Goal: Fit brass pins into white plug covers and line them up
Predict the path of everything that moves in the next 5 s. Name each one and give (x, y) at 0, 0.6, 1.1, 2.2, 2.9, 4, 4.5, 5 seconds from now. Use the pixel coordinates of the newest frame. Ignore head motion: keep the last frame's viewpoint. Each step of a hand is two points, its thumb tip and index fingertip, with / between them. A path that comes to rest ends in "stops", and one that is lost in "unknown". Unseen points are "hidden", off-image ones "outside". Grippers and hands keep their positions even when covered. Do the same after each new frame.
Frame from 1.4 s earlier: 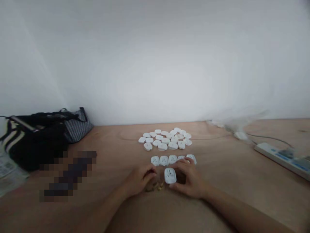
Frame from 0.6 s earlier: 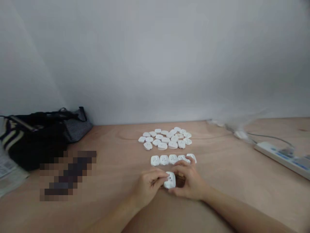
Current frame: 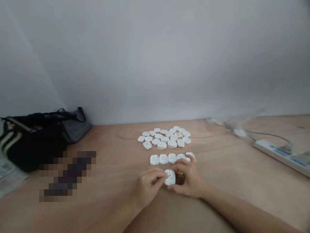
brass pin: hidden (153, 187) (154, 172) (168, 177) hidden hidden hidden hidden
left hand: (166, 177)/(168, 180) (152, 196)/(151, 187) (152, 173)/(153, 175) (168, 177)/(169, 178) (173, 197)/(173, 173) (165, 186)/(167, 171) stops
right hand: (169, 190)/(170, 175) (170, 191)/(171, 175) (171, 193)/(170, 175) (170, 195)/(168, 175) (171, 195)/(170, 173) (177, 175)/(172, 175) (176, 180)/(175, 178) (177, 180)/(179, 179)

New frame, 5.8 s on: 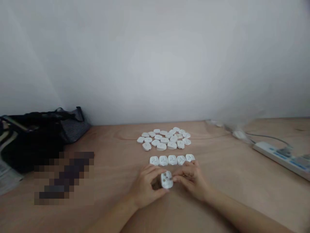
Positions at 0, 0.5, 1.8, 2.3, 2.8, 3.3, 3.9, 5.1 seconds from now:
white plug cover: (167, 180) (167, 180) (145, 162) stops
white plug cover: (154, 161) (154, 161) (154, 161) (155, 160) (157, 158) (176, 174) (171, 179) (170, 178)
left hand: (167, 189)/(169, 174) (170, 191)/(169, 174) (145, 170)/(148, 157) (146, 170)/(148, 156) (146, 165)/(145, 160) (159, 184)/(163, 186) (161, 177)/(164, 180) (160, 176)/(161, 176)
right hand: (173, 177)/(174, 181) (171, 180)/(170, 181) (158, 171)/(157, 157) (157, 167)/(157, 153) (156, 167)/(157, 154) (176, 185)/(175, 171) (170, 191)/(168, 175) (168, 190)/(166, 172)

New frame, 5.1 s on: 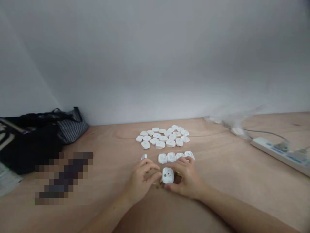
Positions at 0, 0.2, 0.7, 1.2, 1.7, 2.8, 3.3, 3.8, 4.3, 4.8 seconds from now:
brass pin: hidden (154, 184) (160, 172) (166, 174) (168, 175) hidden hidden hidden hidden hidden
brass pin: hidden hidden hidden hidden hidden hidden (173, 173) (170, 176) (169, 179) hidden
left hand: (159, 174)/(159, 173) (152, 186)/(154, 183) (157, 172)/(161, 174) (163, 174)/(168, 175) (167, 175)/(169, 174) (168, 190)/(168, 173) (168, 189)/(168, 172) (167, 188)/(168, 173) (169, 189)/(168, 173) (170, 188)/(169, 171)
right hand: (166, 187)/(165, 170) (168, 185)/(167, 169) (168, 189)/(165, 172) (168, 192)/(164, 170) (169, 191)/(168, 161) (172, 175)/(171, 173) (174, 170)/(174, 173) (175, 175)/(170, 177) (176, 182)/(170, 184) (172, 190)/(166, 169)

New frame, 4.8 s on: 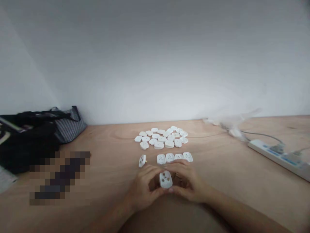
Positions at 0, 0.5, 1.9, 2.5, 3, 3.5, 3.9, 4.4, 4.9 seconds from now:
white plug cover: (166, 180) (166, 177) (150, 160) stops
white plug cover: (161, 159) (161, 159) (168, 164) (169, 180) (169, 181) (170, 183) (169, 184) (171, 180) (169, 183)
brass pin: hidden hidden (158, 184) (165, 179) (165, 181) (166, 183) hidden hidden hidden
brass pin: hidden hidden hidden hidden hidden hidden hidden (162, 181) (164, 174)
left hand: (168, 189)/(167, 172) (167, 189)/(164, 169) (158, 189)/(157, 189) (162, 179)/(164, 178) (163, 182)/(166, 182) (164, 186)/(169, 181) (165, 193)/(170, 186) (159, 180)/(159, 184) (158, 177)/(160, 177)
right hand: (170, 191)/(164, 170) (166, 189)/(166, 172) (166, 174)/(168, 160) (168, 193)/(167, 177) (167, 195)/(166, 176) (167, 196)/(167, 178) (167, 198)/(167, 179) (170, 192)/(169, 176) (169, 197)/(166, 177)

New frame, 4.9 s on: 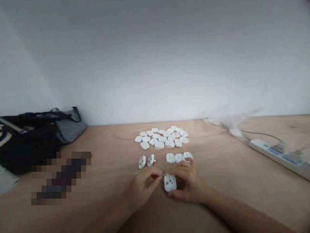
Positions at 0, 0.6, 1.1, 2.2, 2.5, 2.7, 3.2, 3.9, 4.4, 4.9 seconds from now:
brass pin: (164, 174) (167, 180) (167, 180) hidden hidden hidden hidden hidden hidden hidden
brass pin: hidden hidden hidden hidden hidden hidden (175, 176) (175, 178) (171, 178) (170, 180)
left hand: (159, 176)/(161, 177) (164, 181)/(170, 183) (166, 182)/(171, 179) (168, 195)/(171, 174) (166, 194)/(166, 170) (166, 196)/(166, 170) (166, 195)/(166, 170) (167, 195)/(168, 173) (167, 192)/(166, 169) (168, 190)/(167, 168)
right hand: (169, 197)/(167, 177) (169, 199)/(167, 175) (169, 201)/(166, 173) (170, 207)/(168, 164) (178, 183)/(185, 179) (178, 184)/(184, 181) (178, 179)/(180, 180) (178, 179)/(178, 182) (173, 177)/(174, 181) (172, 180)/(173, 180)

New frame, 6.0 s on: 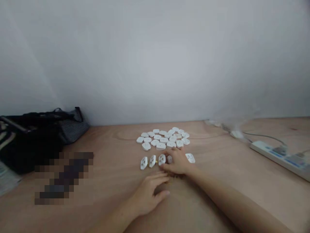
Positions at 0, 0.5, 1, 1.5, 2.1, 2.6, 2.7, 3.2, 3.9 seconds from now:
white plug cover: (170, 159) (173, 160) (176, 178) (175, 182) (175, 181) (181, 171) (179, 173) (177, 177) (174, 185)
brass pin: hidden hidden (167, 175) (171, 181) (172, 183) hidden hidden hidden hidden
brass pin: hidden hidden hidden hidden hidden (173, 176) (172, 178) (167, 179) (172, 180)
left hand: (169, 193)/(173, 179) (167, 186)/(172, 185) (163, 178)/(166, 177) (167, 183)/(173, 182) (169, 187)/(176, 183) (171, 188)/(175, 173) (170, 188)/(175, 178) (165, 178)/(167, 181) (166, 181)/(172, 182)
right hand: (163, 165)/(162, 156) (173, 166)/(171, 156) (176, 188)/(174, 175) (175, 195)/(172, 177) (174, 194)/(172, 179) (180, 179)/(180, 166) (180, 181)/(179, 168) (178, 188)/(177, 176) (175, 199)/(170, 181)

